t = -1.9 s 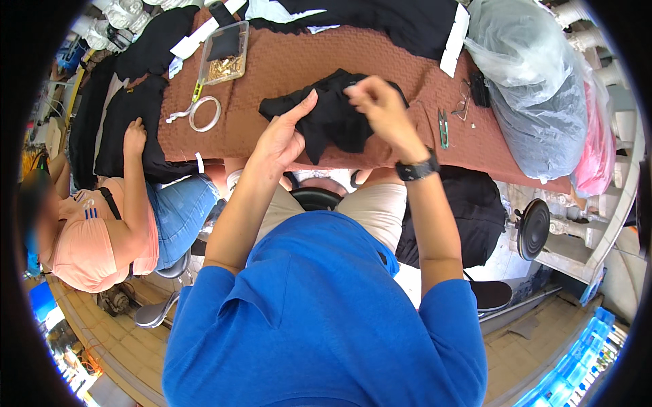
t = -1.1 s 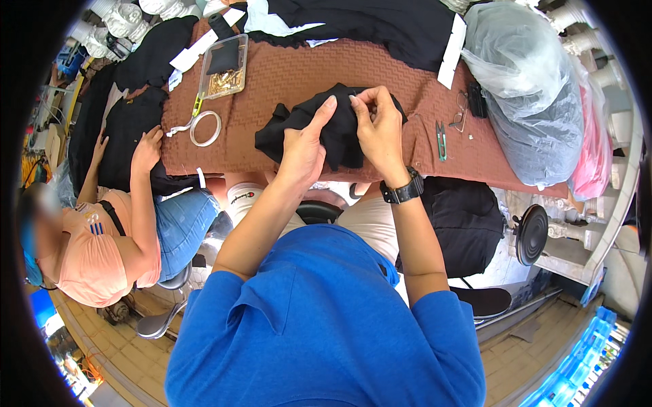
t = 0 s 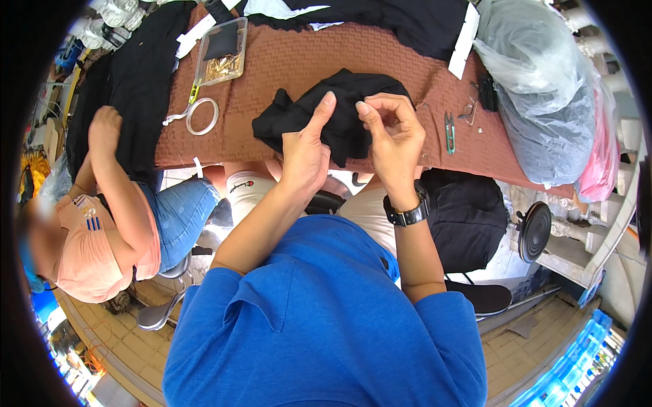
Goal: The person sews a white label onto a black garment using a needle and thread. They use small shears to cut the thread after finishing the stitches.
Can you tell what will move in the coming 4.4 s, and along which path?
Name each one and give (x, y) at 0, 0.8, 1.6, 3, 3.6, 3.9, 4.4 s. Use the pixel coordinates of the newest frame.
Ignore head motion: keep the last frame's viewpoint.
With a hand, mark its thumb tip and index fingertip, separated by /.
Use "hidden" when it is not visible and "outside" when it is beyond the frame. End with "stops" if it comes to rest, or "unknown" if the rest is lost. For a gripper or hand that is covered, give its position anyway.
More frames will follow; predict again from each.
sewing needle with thread: (361, 103) (343, 103) (343, 104) (338, 102) (315, 86) (335, 93) (334, 99)
left hand: (332, 97)/(337, 93) (322, 100)/(337, 99) (327, 101)/(337, 100) (327, 99)/(332, 99) (304, 88)/(315, 82) (322, 99)/(326, 92) (330, 106)/(329, 96)
right hand: (358, 108)/(363, 105) (340, 118)/(343, 108) (342, 116)/(342, 108) (339, 108)/(340, 105) (381, 126)/(385, 119) (344, 107)/(349, 101) (355, 114)/(357, 117)

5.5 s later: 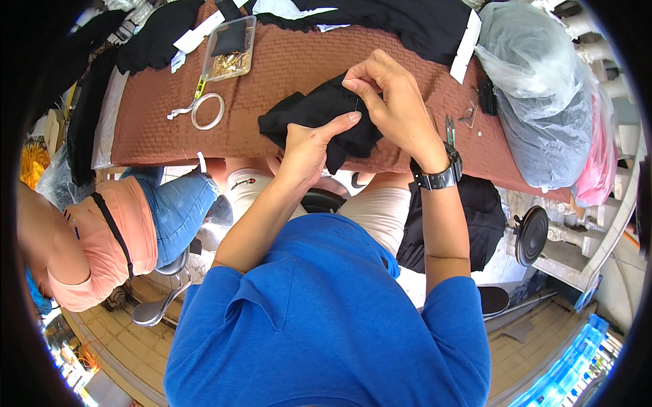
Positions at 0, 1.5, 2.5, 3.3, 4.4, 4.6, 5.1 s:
left hand: (355, 117)/(350, 100) (350, 112)/(345, 98) (345, 112)/(338, 101) (346, 114)/(341, 108) (343, 114)/(337, 103) (344, 114)/(337, 102) (344, 112)/(341, 106)
right hand: (355, 82)/(356, 81) (368, 102)/(367, 95) (364, 98)/(366, 94) (365, 111)/(362, 107) (355, 119)/(361, 110) (360, 112)/(360, 111) (354, 101)/(358, 101)

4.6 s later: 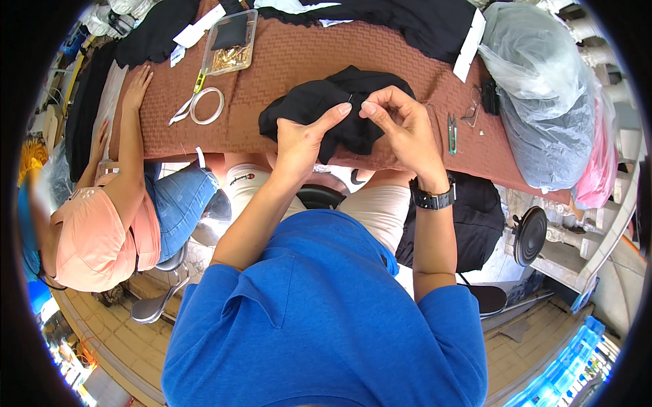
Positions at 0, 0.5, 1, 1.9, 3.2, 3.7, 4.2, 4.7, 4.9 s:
sewing needle with thread: (350, 98) (350, 100) (355, 99) (362, 96) hidden hidden (348, 91) (327, 95) (327, 95)
left hand: (347, 110)/(339, 98) (347, 109)/(343, 102) (345, 107)/(345, 107) (350, 114)/(347, 111) (323, 139)/(317, 123) (317, 114)/(322, 111) (314, 96)/(330, 97) (308, 95)/(328, 93) (309, 95)/(326, 92)
right hand: (363, 109)/(363, 108) (357, 98)/(361, 98) (343, 129)/(348, 127) (377, 84)/(377, 86) (639, 172)/(637, 181) (613, 124)/(609, 121) (364, 98)/(357, 90) (341, 103)/(338, 93) (341, 102)/(338, 92)

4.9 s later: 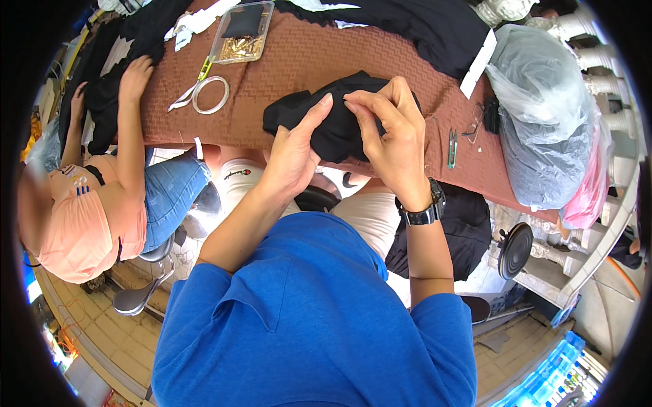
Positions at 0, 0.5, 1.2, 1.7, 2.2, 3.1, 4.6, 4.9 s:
sewing needle with thread: (343, 100) (344, 103) (345, 107) (350, 105) (339, 106) (339, 106) (349, 112) (349, 108)
left hand: (326, 97)/(341, 95) (327, 104)/(339, 99) (333, 108)/(343, 104) (336, 107)/(340, 104) (328, 101)/(338, 101) (340, 110)/(345, 109) (323, 112)/(338, 118) (323, 110)/(337, 114)
right hand: (356, 109)/(356, 98) (358, 113)/(357, 104) (357, 114)/(357, 106) (362, 113)/(361, 104) (350, 114)/(352, 105) (349, 108)/(360, 99) (353, 116)/(363, 113) (352, 108)/(357, 100)

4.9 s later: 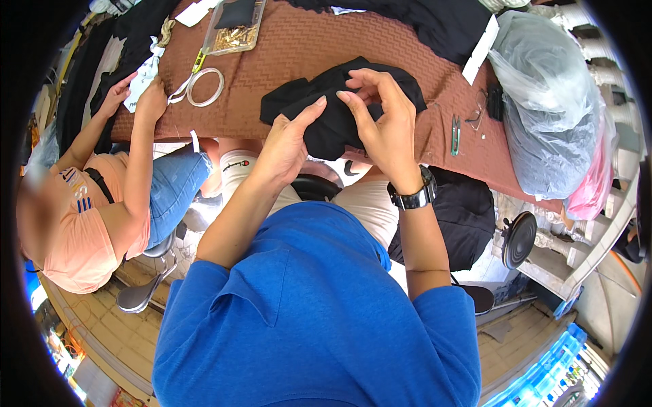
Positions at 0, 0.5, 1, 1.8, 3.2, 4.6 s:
black garment: (338, 106) (339, 105) (338, 102) (344, 104) (327, 98) (326, 102)
sewing needle with thread: (347, 95) (346, 88) (337, 79) (346, 102) (328, 83) (295, 100)
left hand: (320, 97)/(335, 101) (323, 95)/(340, 101) (307, 89)/(330, 91) (328, 81)/(324, 50) (308, 77)/(316, 79) (271, 112)/(289, 111)
right hand: (350, 94)/(355, 86) (354, 89)/(361, 85) (367, 120)/(373, 99) (332, 49)/(343, 74) (344, 92)/(342, 71) (294, 172)/(279, 168)

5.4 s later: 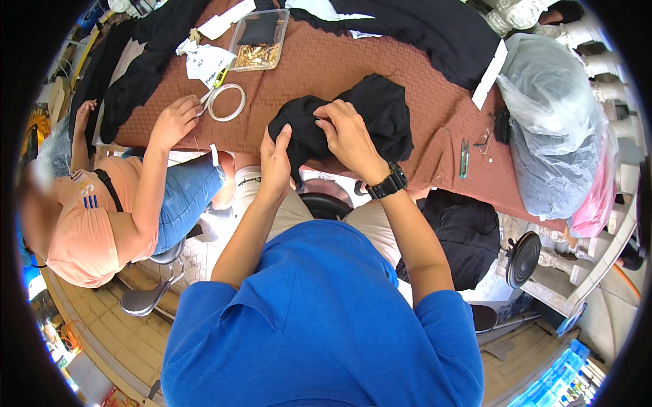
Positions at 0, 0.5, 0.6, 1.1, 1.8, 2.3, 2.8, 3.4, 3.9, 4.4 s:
sewing needle with thread: (317, 119) (327, 120) (339, 117) (420, 129) (367, 127) (331, 117) (326, 113) (329, 115) (330, 116) (335, 117)
left hand: (286, 125)/(290, 116) (309, 124)/(319, 120) (308, 122)/(319, 117) (326, 116)/(337, 115) (332, 118)/(332, 115) (314, 111)/(320, 111) (311, 112)/(324, 113) (316, 115)/(324, 117) (326, 121)/(327, 121) (333, 125)/(337, 123)
right hand: (322, 122)/(322, 116) (335, 121)/(340, 119) (349, 122)/(354, 121) (426, 145)/(435, 145) (371, 136)/(371, 127) (345, 127)/(342, 117) (341, 124)/(338, 114) (343, 126)/(339, 115) (344, 124)/(337, 116) (345, 122)/(350, 115)

